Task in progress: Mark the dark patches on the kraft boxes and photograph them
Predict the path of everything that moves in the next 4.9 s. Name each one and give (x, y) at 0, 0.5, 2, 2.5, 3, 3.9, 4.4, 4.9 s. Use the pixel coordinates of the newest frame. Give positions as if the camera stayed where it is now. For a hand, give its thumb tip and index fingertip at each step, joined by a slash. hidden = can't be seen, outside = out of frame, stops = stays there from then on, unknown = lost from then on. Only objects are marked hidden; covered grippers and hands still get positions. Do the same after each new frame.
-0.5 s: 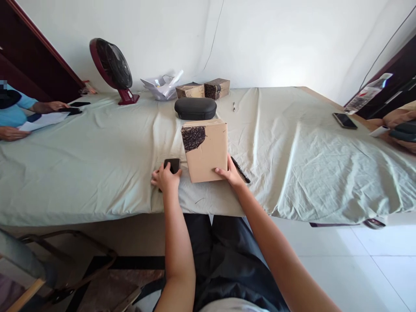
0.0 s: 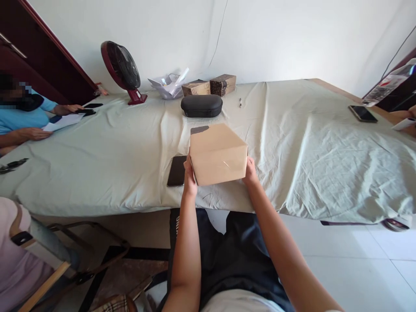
kraft box with a black scribbled corner: (218, 156) (217, 153) (203, 157) (214, 142) (216, 142) (218, 137) (222, 140) (222, 139)
right hand: (243, 156)/(229, 154) (238, 162)/(233, 145) (239, 161)/(239, 156) (247, 152)/(248, 144) (245, 149)/(246, 139) (245, 149)/(243, 141) (251, 151)/(241, 139) (249, 148)/(241, 141)

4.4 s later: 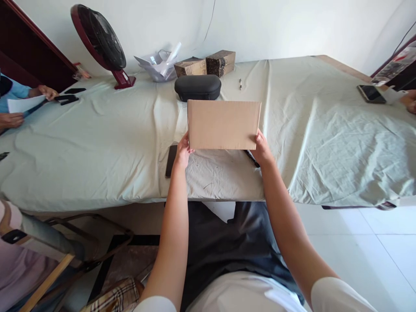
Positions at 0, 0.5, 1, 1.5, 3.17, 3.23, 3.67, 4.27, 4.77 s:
kraft box with a black scribbled corner: (224, 125) (223, 124) (218, 124) (234, 122) (218, 135) stops
black marker pen: (252, 159) (252, 159) (252, 159) (252, 159) (252, 159) (251, 155) (248, 141) (263, 159) (233, 111)
left hand: (186, 138)/(194, 136) (187, 139)/(194, 139) (182, 144)/(189, 132) (206, 153)/(199, 128) (202, 142)/(198, 127) (201, 142)/(198, 127) (201, 140)/(200, 125) (202, 138)/(201, 122) (202, 138)/(199, 121)
right hand: (257, 136)/(244, 124) (253, 133)/(244, 126) (253, 137)/(247, 123) (248, 140)/(245, 122) (247, 133)/(239, 128) (243, 137)/(242, 133) (246, 143)/(245, 145) (256, 150)/(252, 149) (221, 108)/(219, 106)

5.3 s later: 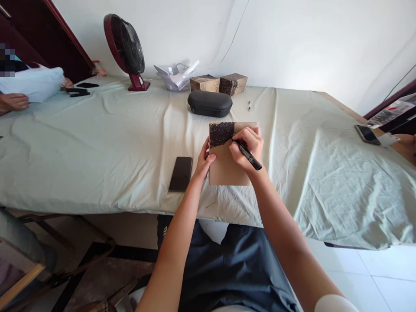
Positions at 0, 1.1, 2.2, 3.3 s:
black marker pen: (248, 155) (256, 169) stops
left hand: (214, 155)/(211, 138) (207, 155)/(205, 138) (204, 153)/(204, 138) (197, 178)/(178, 162)
right hand: (231, 142)/(233, 144) (255, 169)/(251, 165) (234, 170)/(236, 147) (230, 175)/(238, 148)

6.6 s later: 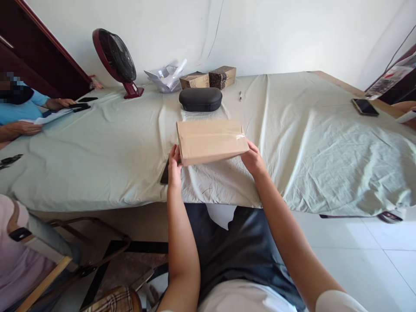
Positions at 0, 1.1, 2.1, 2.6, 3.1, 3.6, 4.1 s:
kraft box with a black scribbled corner: (211, 142) (216, 151) (241, 151) (236, 137) (234, 134) (233, 145) (225, 148)

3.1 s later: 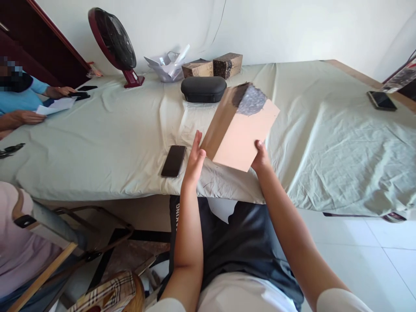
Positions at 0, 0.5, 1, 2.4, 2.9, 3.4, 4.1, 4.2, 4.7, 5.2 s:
kraft box with a black scribbled corner: (239, 127) (238, 138) (229, 141) (209, 144) (211, 145) (209, 146) (208, 143) stops
black marker pen: hidden hidden hidden (249, 150) (260, 160) (221, 145) (239, 146) (265, 135) (253, 143) (248, 147)
left hand: (206, 148)/(202, 131) (216, 168)/(203, 133) (227, 160)/(213, 150) (196, 155)/(193, 140) (196, 152)/(189, 133) (197, 150)/(188, 133) (194, 148)/(188, 133) (195, 149)/(189, 133) (194, 147)/(192, 137) (194, 146)/(195, 139)
right hand: (254, 141)/(240, 135) (242, 163)/(236, 147) (240, 158)/(238, 141) (238, 145)/(237, 144) (253, 151)/(247, 152) (203, 137)/(203, 134) (221, 133)/(224, 135) (249, 132)/(253, 124) (250, 146)/(247, 141) (250, 150)/(246, 147)

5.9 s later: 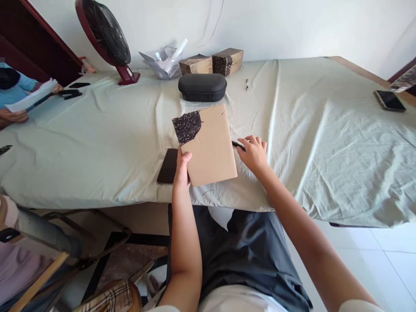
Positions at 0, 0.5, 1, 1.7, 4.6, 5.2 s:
kraft box with a black scribbled corner: (208, 145) (206, 143) (207, 144) (212, 137) (210, 152) (218, 144)
black smartphone: (168, 166) (168, 166) (168, 166) hidden (171, 157) (171, 157)
black marker pen: (244, 148) (244, 145) (251, 151) (259, 155) (259, 155) hidden
right hand: (239, 146)/(237, 141) (237, 142)/(236, 143) (233, 147)/(238, 151) (230, 158)/(225, 134) (236, 156)/(236, 133) (250, 154)/(253, 133)

